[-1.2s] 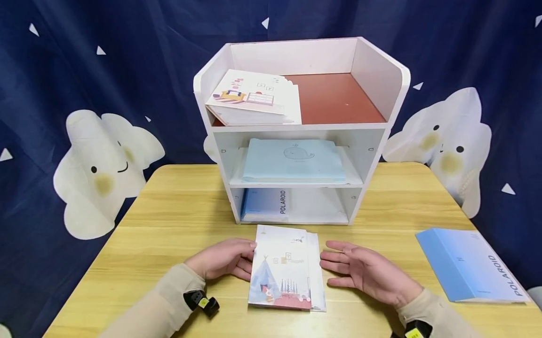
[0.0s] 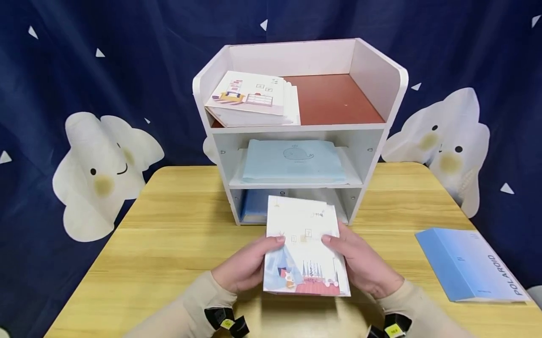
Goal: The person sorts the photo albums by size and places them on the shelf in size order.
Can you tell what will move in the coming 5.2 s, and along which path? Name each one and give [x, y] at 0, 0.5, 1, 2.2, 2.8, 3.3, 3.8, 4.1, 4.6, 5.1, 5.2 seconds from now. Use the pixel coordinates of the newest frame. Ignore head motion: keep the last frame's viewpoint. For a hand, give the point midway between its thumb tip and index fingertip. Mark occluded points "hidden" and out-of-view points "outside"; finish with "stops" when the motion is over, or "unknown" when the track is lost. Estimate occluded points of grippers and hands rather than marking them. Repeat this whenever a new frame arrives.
stack of white albums with tent illustration: [306, 246] [323, 207] [338, 171] [338, 131] [335, 113] [333, 108] [333, 107] [330, 102] stops
left hand: [290, 240] [293, 210] [303, 182] [294, 145] [302, 144] [302, 154] [327, 174] [327, 168] [327, 161] [320, 176] [316, 181]
right hand: [318, 229] [343, 186] [378, 156] [341, 215] [315, 178] [347, 161] [361, 154] [348, 154] [337, 153] stops

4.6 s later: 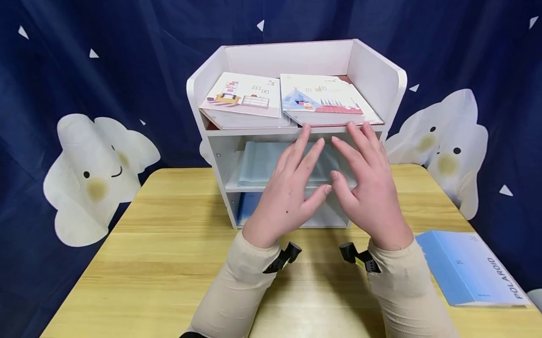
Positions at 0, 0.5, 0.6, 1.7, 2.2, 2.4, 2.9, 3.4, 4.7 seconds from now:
stack of blue Polaroid albums: [470, 269] [470, 269] [470, 269] [468, 267] [448, 269] [432, 269] [423, 266] [381, 265] [296, 268]
left hand: [325, 164] [318, 179] [314, 184] [260, 235] [260, 238] [260, 238] [262, 240] stops
right hand: [335, 155] [336, 157] [337, 158] [441, 239] [420, 244] [403, 242] [412, 252] [372, 254] [300, 250]

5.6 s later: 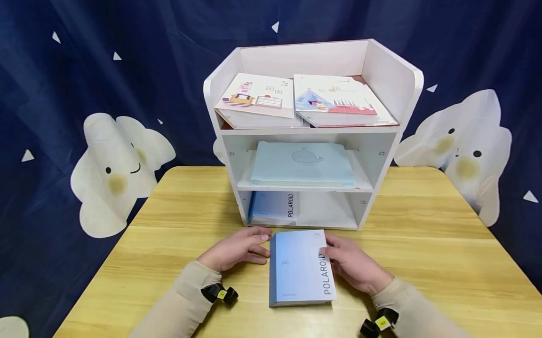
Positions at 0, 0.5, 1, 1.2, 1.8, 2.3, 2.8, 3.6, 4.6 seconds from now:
stack of blue Polaroid albums: [302, 267] [303, 257] [315, 248] [323, 250] [330, 234] [331, 234] [331, 230] [328, 213] [326, 208]
left hand: [269, 237] [277, 239] [299, 248] [306, 250] [309, 238] [312, 240] [313, 242] [306, 239] [306, 233]
right hand: [313, 246] [315, 244] [329, 236] [336, 237] [361, 231] [318, 284] [312, 276] [321, 248] [334, 235]

